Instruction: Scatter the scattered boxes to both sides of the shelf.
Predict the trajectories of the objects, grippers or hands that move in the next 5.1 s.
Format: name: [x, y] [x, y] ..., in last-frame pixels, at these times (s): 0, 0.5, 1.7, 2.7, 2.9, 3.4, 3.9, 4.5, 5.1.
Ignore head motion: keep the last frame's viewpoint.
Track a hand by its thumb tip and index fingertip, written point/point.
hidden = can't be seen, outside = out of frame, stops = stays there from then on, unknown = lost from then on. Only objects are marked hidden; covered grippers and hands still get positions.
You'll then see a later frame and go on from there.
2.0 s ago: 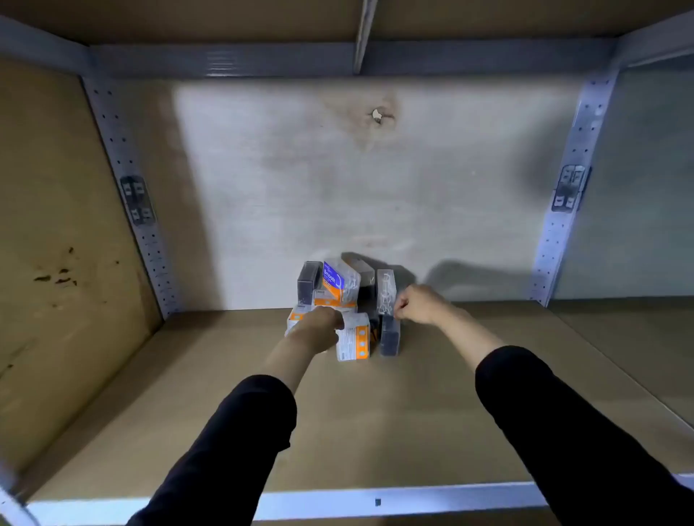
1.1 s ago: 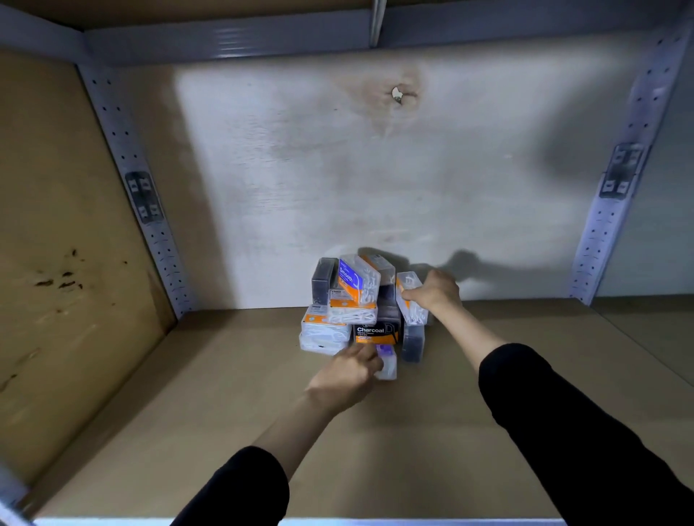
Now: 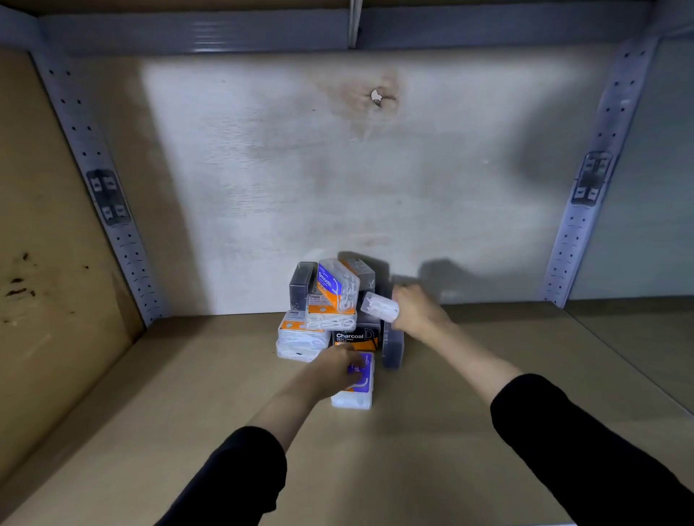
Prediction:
purple Smooth floss pick box: [356, 383] [353, 382] [348, 383] [317, 400] [314, 395] [249, 406] stops
blue Round floss pick box: [381, 307] [389, 322] [390, 322] [381, 319] [383, 318] [389, 317] [414, 318] [515, 373] [522, 378]
left hand: [358, 369]/[361, 360] [343, 365]/[365, 351] [343, 371]/[368, 358] [302, 395]/[318, 367] [302, 392]/[314, 366] [252, 412]/[245, 374] [310, 368]/[302, 356] [378, 398]/[367, 371] [382, 400]/[369, 377]
right hand: [398, 319]/[398, 302] [399, 310]/[407, 299] [404, 322]/[411, 316] [390, 316]/[385, 296] [391, 316]/[388, 297] [398, 317]/[399, 296] [424, 319]/[427, 298] [528, 379]/[527, 358] [504, 354]/[507, 352]

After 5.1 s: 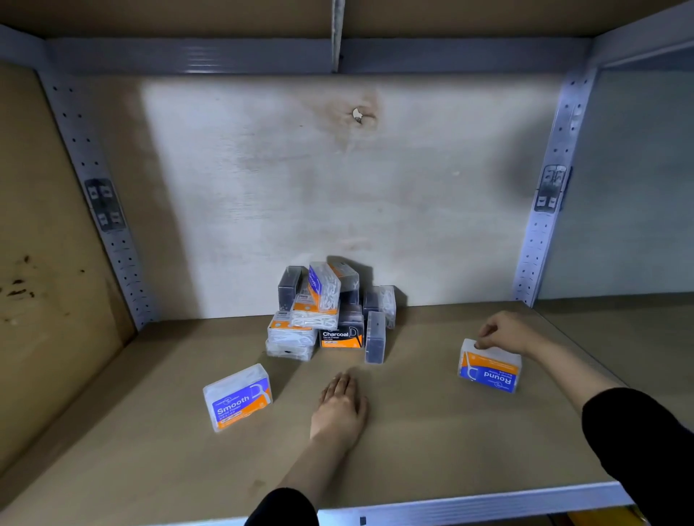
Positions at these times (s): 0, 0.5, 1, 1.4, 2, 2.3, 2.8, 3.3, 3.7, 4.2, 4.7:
purple Smooth floss pick box: [323, 285] [323, 285] [325, 286] [327, 290] [326, 294] [321, 291] [319, 313] [288, 377] [267, 416] stops
black Charcoal floss pick box: [375, 337] [375, 337] [374, 334] [381, 332] [382, 329] [390, 324] [399, 333] [402, 350] [401, 351] [410, 350] [405, 377]
left hand: [365, 391]/[353, 371] [324, 330]/[331, 317] [302, 269]/[332, 255] [313, 275]/[338, 263] [318, 288]/[333, 267] [322, 290]/[327, 267] [325, 312]/[322, 283] [292, 379]/[289, 340] [263, 419]/[263, 382] [282, 407]/[276, 374] [369, 407]/[353, 386]
right hand: [475, 345]/[479, 344] [403, 329]/[397, 323] [387, 323]/[364, 325] [375, 323]/[371, 321] [380, 329]/[389, 319] [387, 321]/[399, 310] [389, 319]/[402, 309] [392, 333]/[407, 321] [394, 334]/[404, 323] [400, 339]/[406, 325] [397, 372]/[397, 358]

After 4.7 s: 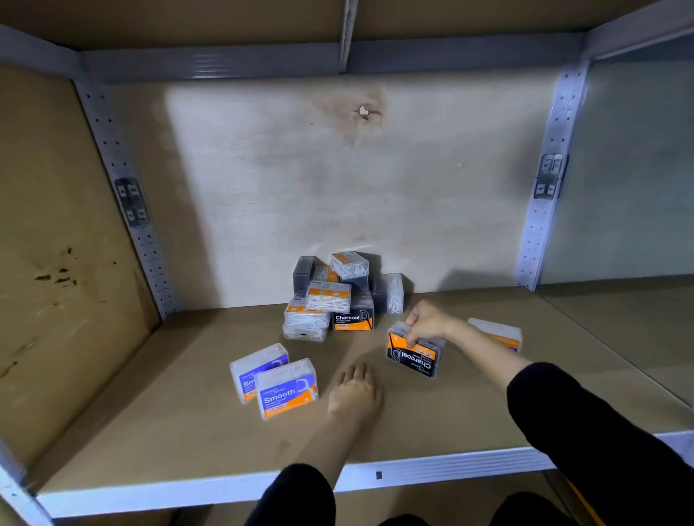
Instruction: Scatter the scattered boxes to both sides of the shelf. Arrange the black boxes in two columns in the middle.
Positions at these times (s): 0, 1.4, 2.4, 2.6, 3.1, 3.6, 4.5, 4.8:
blue Round floss pick box: [329, 296] [329, 296] [336, 290] [326, 292] [325, 293] [319, 283] [357, 308] [389, 311]
black Charcoal floss pick box: [354, 316] [354, 316] [354, 316] [357, 316] [357, 318] [367, 299] [412, 387] [412, 381]
left hand: [382, 379]/[366, 363] [374, 384]/[368, 369] [335, 301]/[337, 278] [333, 288]/[328, 288] [332, 292]/[327, 282] [329, 280]/[321, 268] [367, 305]/[357, 288] [399, 311]/[390, 293]
right hand: [407, 348]/[406, 335] [398, 333]/[406, 330] [362, 315]/[360, 298] [364, 316]/[364, 300] [362, 317]/[364, 302] [372, 303]/[374, 287] [418, 388]/[425, 371] [458, 364]/[461, 365]

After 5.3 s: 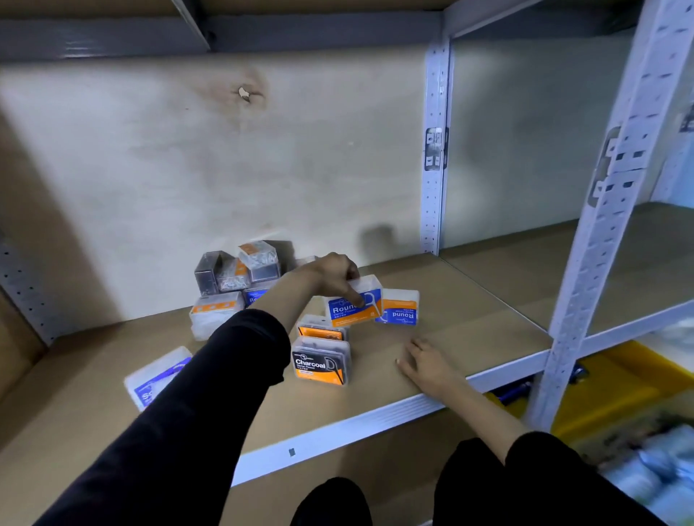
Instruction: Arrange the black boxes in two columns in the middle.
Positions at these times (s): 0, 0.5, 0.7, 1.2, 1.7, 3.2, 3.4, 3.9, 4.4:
blue Round floss pick box: [354, 303] [392, 320] [398, 327] [398, 325] stops
left hand: [363, 300]/[356, 287] [402, 315]/[393, 294] [406, 321]/[397, 304] [402, 317]/[395, 294] [355, 313]/[350, 303] [201, 264]/[196, 259] [217, 259]/[198, 263] [203, 276]/[188, 277] [204, 276]/[188, 280]
right hand: [397, 356]/[408, 337] [400, 357]/[407, 335] [403, 357]/[406, 337] [400, 358]/[407, 339] [394, 340]/[395, 342] [259, 260]/[261, 247] [253, 267]/[255, 249] [266, 245]/[272, 237] [262, 249]/[278, 241]

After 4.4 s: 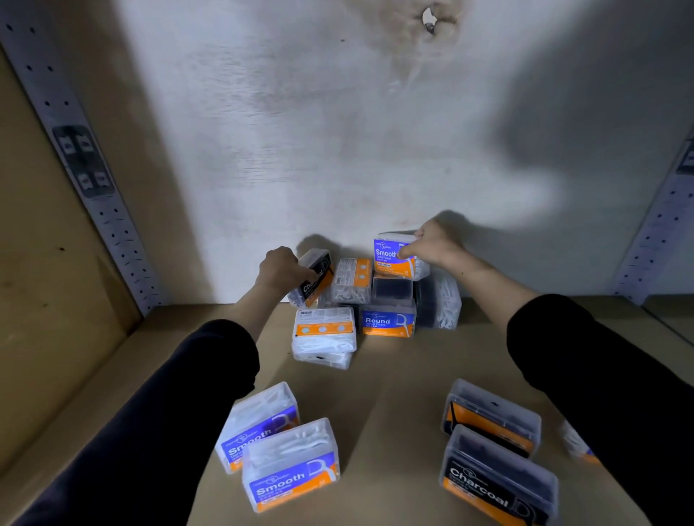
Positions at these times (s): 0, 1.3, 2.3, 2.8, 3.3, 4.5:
purple Smooth floss pick box: [400, 256] [340, 482] outside stops
black Charcoal floss pick box: [311, 279] [284, 302] [335, 337] [399, 379] [422, 402] [416, 401]
left hand: [314, 275]/[297, 279] [291, 292]/[263, 285] [340, 335]/[311, 317] [409, 376]/[379, 363] [427, 403]/[397, 376] [387, 383]/[374, 348]
right hand: [395, 255]/[414, 245] [347, 499]/[358, 446] [402, 520]/[404, 503] outside/[391, 465] outside [430, 473]/[419, 456]

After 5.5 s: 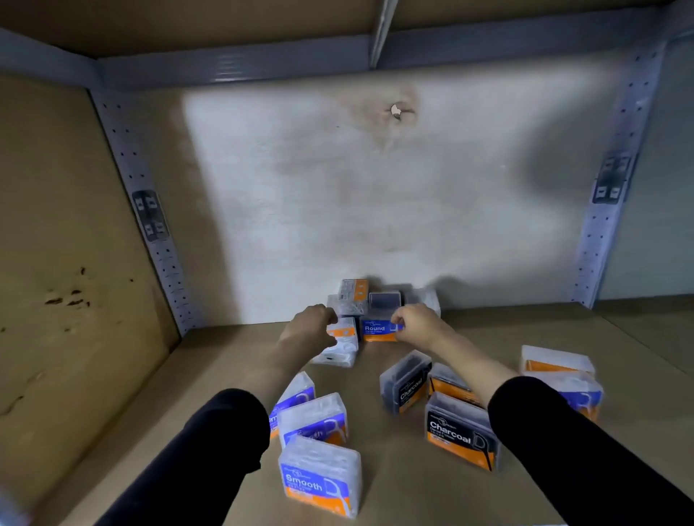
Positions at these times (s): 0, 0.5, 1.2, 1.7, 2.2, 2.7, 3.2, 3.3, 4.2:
purple Smooth floss pick box: [342, 334] [339, 330] [331, 325] [331, 327] [332, 326] [330, 330] [297, 336] [282, 344] [246, 390]
blue Round floss pick box: [381, 329] [381, 329] [377, 327] [378, 327] [378, 327] [388, 328] [396, 319] [398, 317] [421, 319]
left hand: [332, 338]/[333, 316] [332, 343]/[335, 327] [326, 308]/[327, 307] [335, 328]/[329, 305] [335, 328]/[329, 306] [332, 331]/[329, 311] [303, 334]/[296, 314] [288, 341]/[281, 322] [253, 387]/[247, 368]
right hand: [398, 331]/[395, 329] [390, 324]/[384, 311] [389, 324]/[386, 312] [391, 321]/[385, 312] [388, 324]/[382, 313] [390, 332]/[391, 317] [401, 325]/[402, 314] [403, 324]/[404, 311] [425, 322]/[426, 308]

